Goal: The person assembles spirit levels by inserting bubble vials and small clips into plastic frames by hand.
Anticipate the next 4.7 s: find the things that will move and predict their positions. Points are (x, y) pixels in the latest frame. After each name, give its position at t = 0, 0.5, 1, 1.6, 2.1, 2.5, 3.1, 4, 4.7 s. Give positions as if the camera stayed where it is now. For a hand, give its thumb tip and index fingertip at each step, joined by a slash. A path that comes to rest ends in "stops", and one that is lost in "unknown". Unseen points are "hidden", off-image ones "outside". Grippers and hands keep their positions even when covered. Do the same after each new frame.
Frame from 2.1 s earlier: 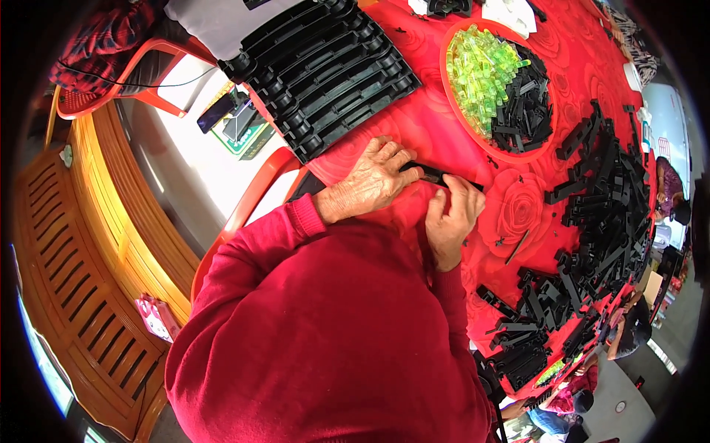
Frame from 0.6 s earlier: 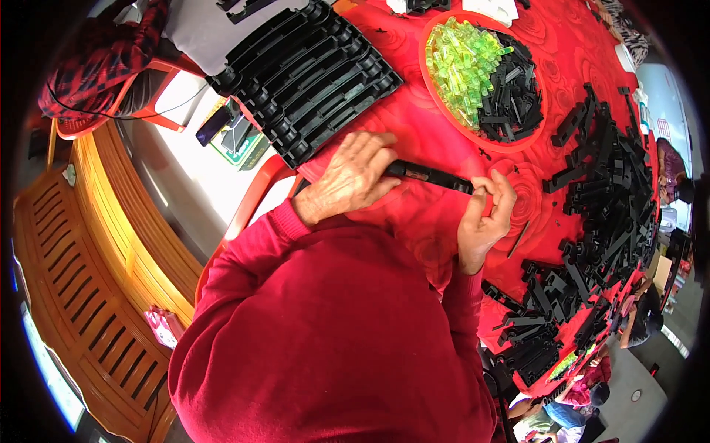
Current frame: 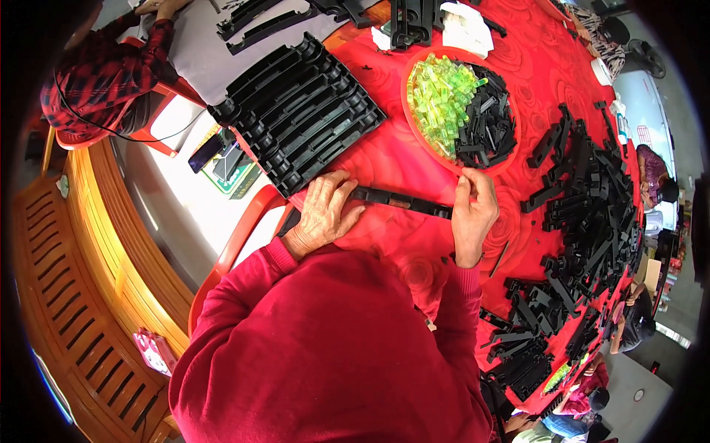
small black clip: hidden hidden (493, 136) (424, 187) (411, 216) (405, 240) (402, 235) (401, 203) (396, 202)
left hand: (359, 208)/(355, 181) (358, 204)/(353, 180) (355, 201)/(355, 180) (409, 192)/(409, 189) (400, 211)/(397, 220) (397, 234)/(385, 247) (392, 223)/(380, 237) (365, 214)/(373, 196) (383, 199)/(380, 188)
right hand: (466, 178)/(467, 171) (467, 140)/(475, 135) (488, 136)/(494, 130) (439, 186)/(447, 176) (422, 226)/(426, 218) (412, 245)/(419, 236) (410, 239)/(418, 233) (416, 200)/(418, 208) (410, 203)/(419, 209)

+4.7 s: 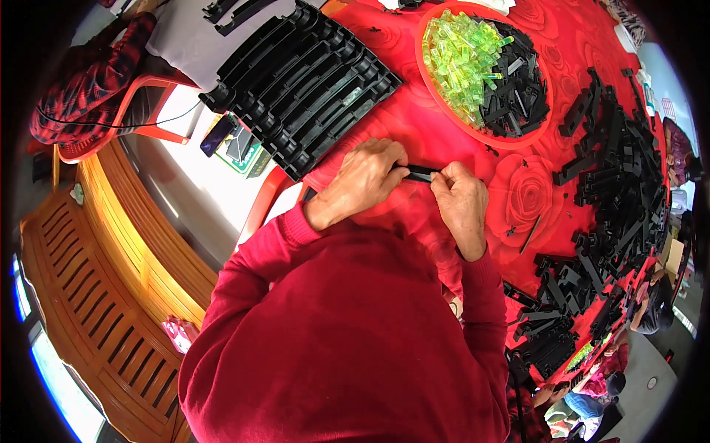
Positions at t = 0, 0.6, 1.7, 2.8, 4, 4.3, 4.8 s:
black plastic level frame: (415, 173) (425, 173) (426, 172) (433, 172) (436, 172) (436, 169) (414, 181)
small black clip: (419, 175) (421, 174) (420, 174) (434, 174) hidden hidden hidden
left hand: (405, 173)/(401, 160) (410, 174)/(408, 154) (408, 173)/(390, 148) (423, 175)/(402, 149) (426, 174)/(411, 152) (432, 176)/(416, 153) (411, 196)/(416, 176)
right hand: (435, 174)/(444, 181) (432, 172)/(441, 179) (431, 176)/(439, 179) (448, 176)/(459, 169) (441, 177)/(454, 167) (442, 175)/(455, 167) (471, 152)/(466, 150)

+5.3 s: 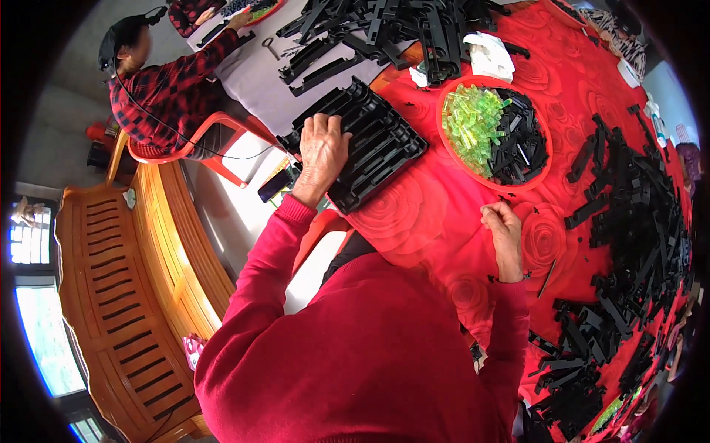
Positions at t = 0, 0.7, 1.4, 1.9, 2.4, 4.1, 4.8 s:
black plastic level frame: (586, 212) (586, 212) (595, 212) (556, 222) (461, 214) (442, 215) (446, 218)
left hand: (349, 136)/(340, 120) (348, 132)/(340, 115) (422, 244)/(421, 235) (433, 237)/(438, 218) (427, 222)/(435, 194) (425, 233)/(430, 210) (436, 237)/(442, 219)
right hand: (484, 208)/(482, 209) (488, 219)/(487, 222) (574, 215)/(588, 226) (573, 262)/(570, 252) (500, 222)/(494, 219) (467, 225)/(468, 219) (461, 223)/(466, 219)

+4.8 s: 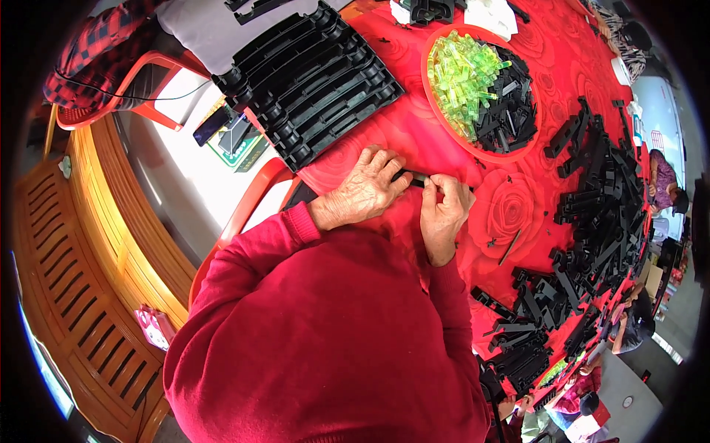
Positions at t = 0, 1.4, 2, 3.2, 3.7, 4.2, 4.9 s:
left hand: (398, 195)/(406, 175) (401, 190)/(407, 179) (386, 184)/(392, 157) (392, 187)/(397, 163) stops
right hand: (428, 182)/(434, 179) (424, 194)/(426, 177) (446, 182)/(452, 168) (415, 177)/(430, 173) (420, 176)/(431, 172) (474, 179)/(473, 182) (497, 115)/(498, 111)

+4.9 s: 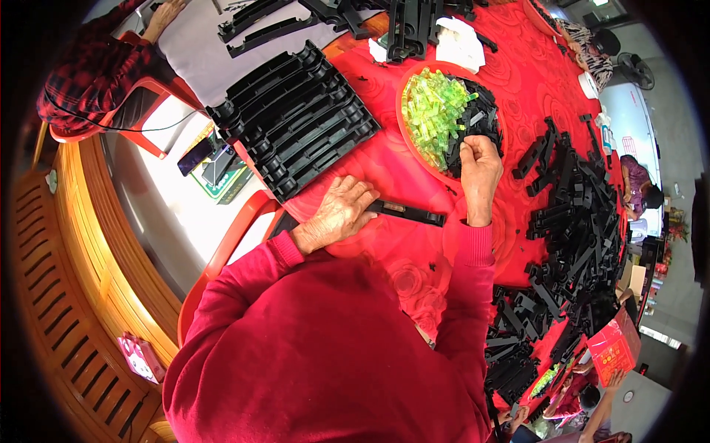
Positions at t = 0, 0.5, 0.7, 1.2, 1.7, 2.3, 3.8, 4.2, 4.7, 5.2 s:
small black clip: hidden hidden (456, 144) (463, 179) (424, 202) (401, 230) (453, 278) (493, 305) (419, 263) (417, 261)
left hand: (371, 216)/(376, 194) (372, 218)/(376, 195) (373, 216)/(377, 194) (401, 212)/(402, 192) (415, 207)/(409, 213) (390, 226)/(386, 235) (444, 267)/(433, 271) (448, 273)/(440, 270) (499, 225)/(501, 223) (504, 220)/(507, 219)
right hand: (465, 143)/(466, 140) (458, 144)/(468, 156) (454, 143)/(465, 154) (480, 169)/(481, 172) (440, 193)/(442, 197) (415, 231)/(422, 236) (457, 282)/(462, 283) (494, 311)/(494, 313) (423, 269)/(425, 271) (421, 268)/(423, 269)

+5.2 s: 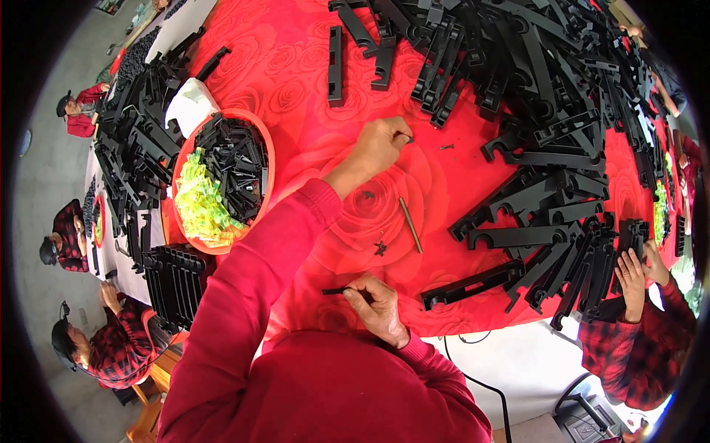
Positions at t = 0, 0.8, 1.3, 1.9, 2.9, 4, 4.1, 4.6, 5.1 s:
black plastic level frame: (260, 284) (260, 284) (260, 284) (260, 284) (269, 282) (271, 279) stops
small black clip: (334, 291) (359, 282) (295, 307) (284, 287) (280, 271) stops
left hand: (405, 139)/(408, 134) (341, 284)/(338, 267) (292, 316)/(296, 314) (272, 310)/(267, 304) (273, 296)/(268, 284) (269, 294)/(273, 277) (268, 295)/(272, 277) (268, 295)/(273, 275) (271, 291)/(279, 271)
right hand: (345, 292)/(350, 290) (368, 282)/(370, 285) (306, 306)/(310, 306) (291, 284)/(295, 286) (287, 264)/(288, 265) stops

